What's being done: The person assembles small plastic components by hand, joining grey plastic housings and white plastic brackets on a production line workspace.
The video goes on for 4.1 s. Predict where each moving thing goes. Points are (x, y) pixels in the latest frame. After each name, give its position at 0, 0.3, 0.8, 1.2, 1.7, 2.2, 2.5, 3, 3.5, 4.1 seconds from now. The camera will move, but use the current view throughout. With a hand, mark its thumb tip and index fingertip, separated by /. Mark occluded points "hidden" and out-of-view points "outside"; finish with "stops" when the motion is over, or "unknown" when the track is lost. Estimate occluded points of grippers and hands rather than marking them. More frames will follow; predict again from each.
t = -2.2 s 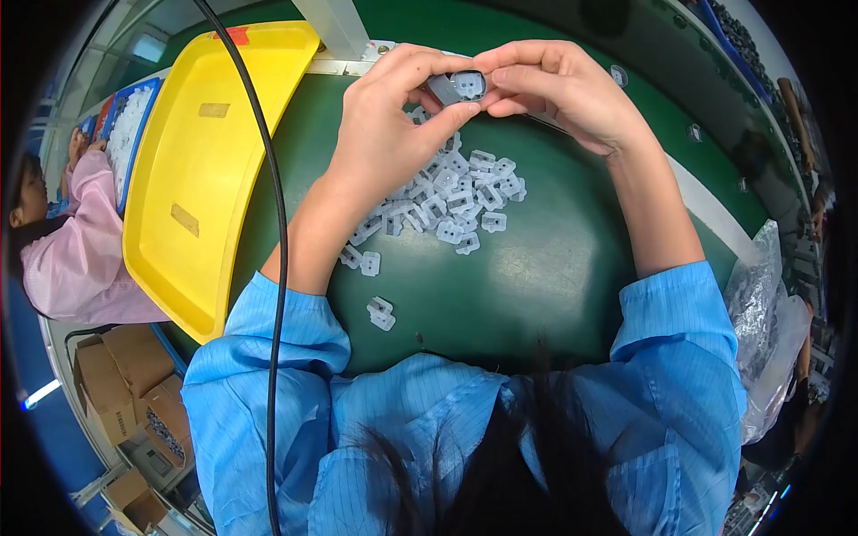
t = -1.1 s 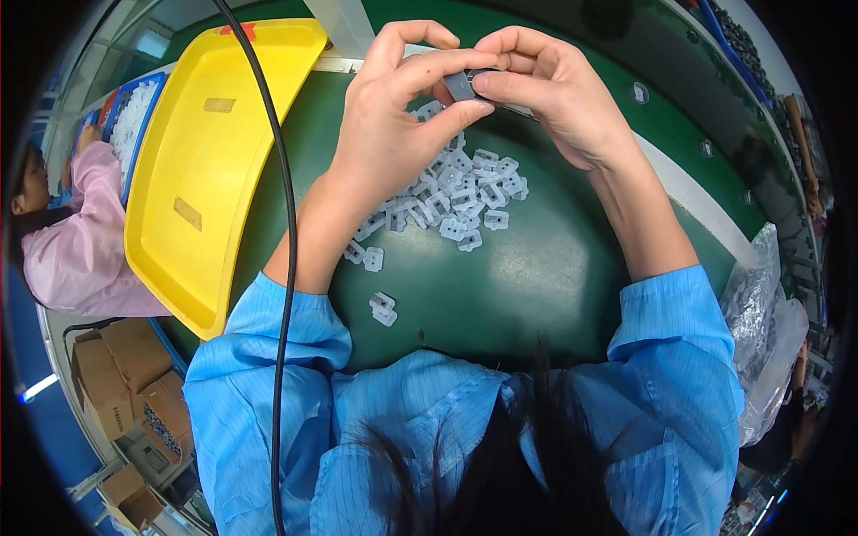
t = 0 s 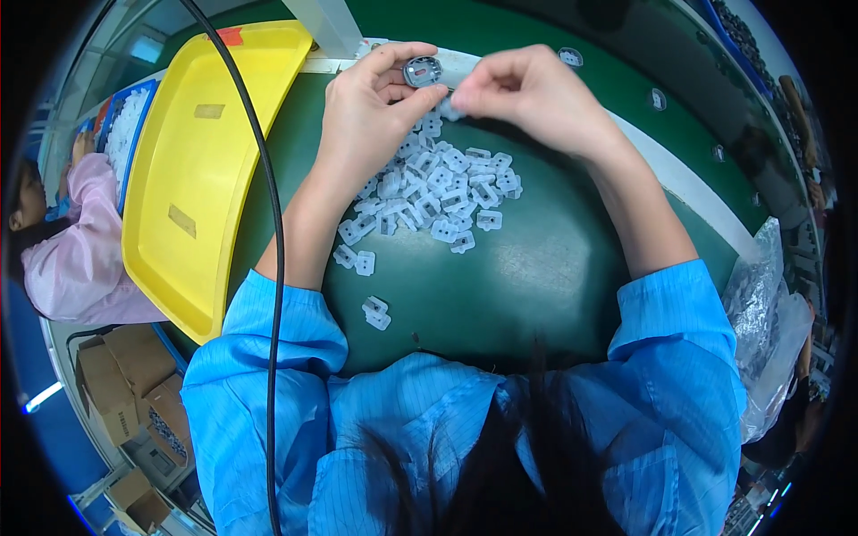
grey plastic housing: (422, 71) (436, 75) (445, 73) (450, 72) (444, 75) (461, 85) (464, 113) (452, 92) (508, 69) (472, 96)
white plastic bracket: (452, 107) (453, 71) (449, 71) (453, 72) (447, 75) (461, 86) (464, 113) (452, 92) hidden hidden
left hand: (443, 95)/(438, 56) (458, 93)/(454, 53) (417, 51)/(460, 57) (424, 52)/(459, 55) (425, 56)/(447, 63) (443, 60)/(459, 70) (458, 83)/(461, 99) (440, 58)/(454, 82) (462, 70)/(470, 67) (483, 117)/(479, 75)
right hand: (450, 114)/(459, 108) (461, 61)/(460, 69) (461, 70)/(472, 63) (457, 76)/(470, 64) (450, 80)/(459, 77) (464, 79)/(457, 73) (470, 107)/(467, 101) (475, 70)/(456, 61) (503, 73)/(500, 58) (472, 95)/(476, 66)

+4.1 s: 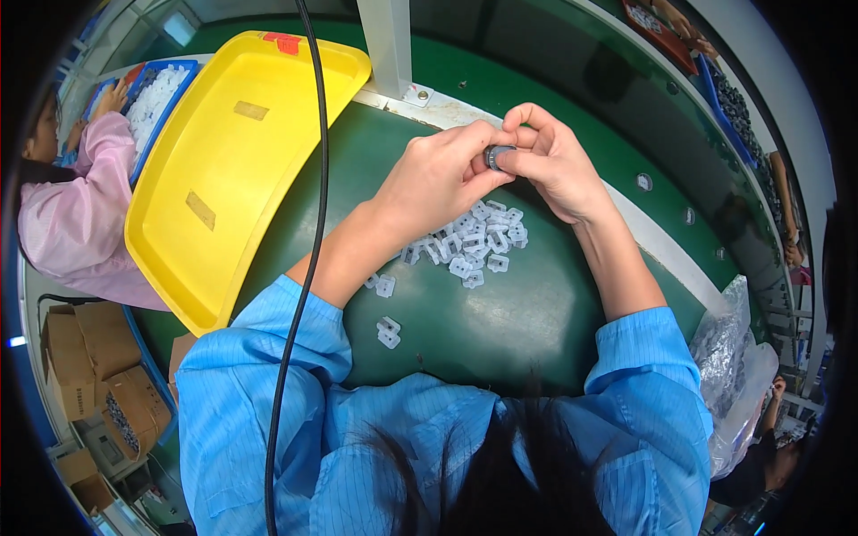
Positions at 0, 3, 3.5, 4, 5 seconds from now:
yellow plastic tray: (231, 167) (193, 237) (257, 499) (291, 422) (204, 354)
large open cardboard box: hidden outside outside outside (259, 479)
left hand: (504, 175)/(508, 140) outside (302, 522)/(292, 505) (307, 483)/(301, 460) (325, 504)/(321, 515)
right hand: (500, 156)/(506, 131) (223, 307)/(212, 299) (306, 503)/(302, 505) (242, 385)/(237, 370) (200, 335)/(190, 331)

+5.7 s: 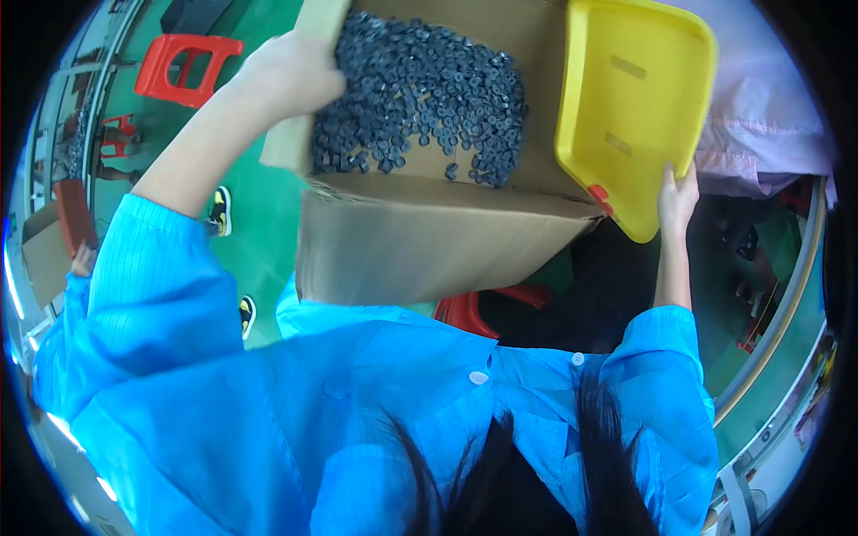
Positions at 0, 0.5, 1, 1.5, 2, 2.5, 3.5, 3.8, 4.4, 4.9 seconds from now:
yellow plastic tray: (630, 107) (627, 129) (463, 95) (351, 150) (334, 183) (409, 152) (396, 209) (408, 217) (413, 210) (411, 189)
large open cardboard box: (436, 141) (526, 83) (380, 185) (397, 198) (397, 187) (395, 181) (406, 150) (419, 163) (426, 192) (395, 232)
heap of grey housings: (422, 94) (504, 95) (464, 80) (417, 66) (417, 66) (439, 58) (350, 70) (355, 109) (396, 132) (388, 101)
left hand: (328, 66)/(304, 74) (365, 18)/(329, 31) (256, 177)/(244, 184) (274, 173)/(281, 168) (317, 193)/(306, 186) (413, 165)/(399, 153) (348, 204)/(373, 215) (344, 215)/(370, 230) (342, 205)/(362, 216) (339, 199)/(365, 203)
right hand: (671, 161)/(679, 149) (674, 169)/(683, 156) (534, 105)/(531, 103) (445, 109)/(457, 103) (533, 149)/(546, 145) (531, 148)/(544, 144) (582, 114)/(578, 99) (611, 134)/(613, 132) (592, 120)/(595, 117) (488, 168)/(485, 179)

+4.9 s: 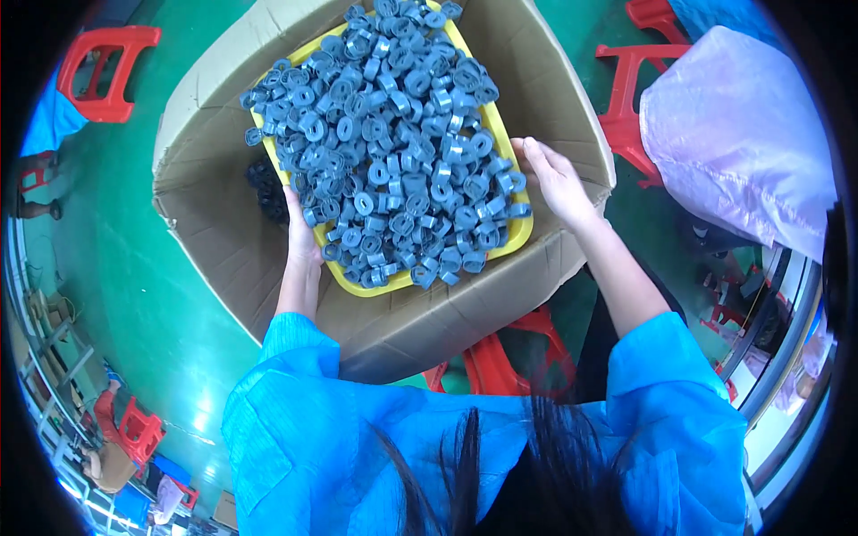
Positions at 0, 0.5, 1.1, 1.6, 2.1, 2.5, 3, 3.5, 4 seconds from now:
yellow plastic tray: (395, 161) (380, 173) (389, 166) (406, 173) (410, 131) (378, 95) (389, 122) (407, 140) (403, 163)
heap of grey housings: (389, 147) (453, 236) (428, 288) (395, 219) (423, 237) (399, 156) (417, 185) (446, 271) (454, 341)
right hand: (526, 143)/(511, 144) (505, 155)/(480, 155) (528, 156)/(493, 147) (526, 214)/(501, 186) (536, 195)/(511, 170) (540, 193)/(528, 185) outside outside outside

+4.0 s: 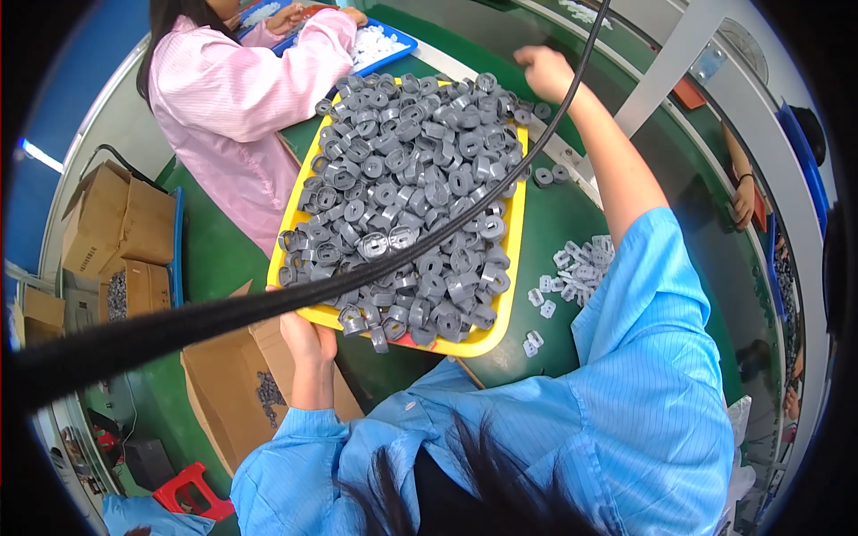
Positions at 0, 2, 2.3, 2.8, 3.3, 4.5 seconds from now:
yellow plastic tray: (402, 221) (394, 243) (392, 241) (403, 214) (427, 182) (429, 189)
heap of grey housings: (405, 208) (392, 226) (392, 224) (405, 201) (427, 169) (423, 177)
left hand: (269, 289)/(293, 267) (284, 336)/(327, 305) (277, 335)/(320, 304) (265, 258)/(312, 244) (279, 192)/(317, 197) (337, 436)/(343, 435)
right hand: (528, 69)/(514, 60) (447, 95)/(438, 70) (450, 104)/(437, 87) (597, 171)/(583, 144) (640, 242)/(642, 227) (430, 101)/(402, 78)

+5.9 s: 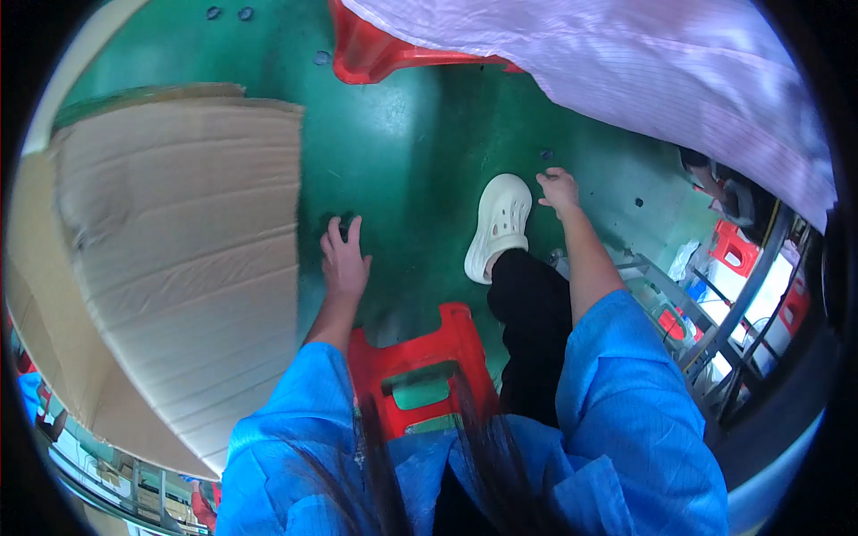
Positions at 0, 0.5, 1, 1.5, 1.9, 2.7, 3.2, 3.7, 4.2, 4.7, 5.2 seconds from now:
handful of grey housings: (345, 225) hidden hidden hidden hidden outside outside outside outside outside hidden
handful of grey housings: (547, 154) (553, 152) (512, 144) (448, 136) (371, 133) (404, 524) outside (640, 522) (640, 525) (640, 529) (640, 533)
left hand: (364, 258)/(358, 222) (368, 190)/(367, 185) outside outside (305, 7)/outside outside outside (721, 490)/(727, 479) (730, 500)/(738, 480) (740, 472)/(744, 470) (724, 517)/(733, 514)
right hand: (534, 174)/(540, 173) (545, 148)/(551, 146) (308, 97)/(298, 65) (323, 76)/(317, 64) (359, 138)/(365, 123) (395, 533)/(385, 508) outside (639, 519)/(646, 512) (633, 530)/(644, 531) (630, 531)/(647, 531) (633, 521)/(648, 522)

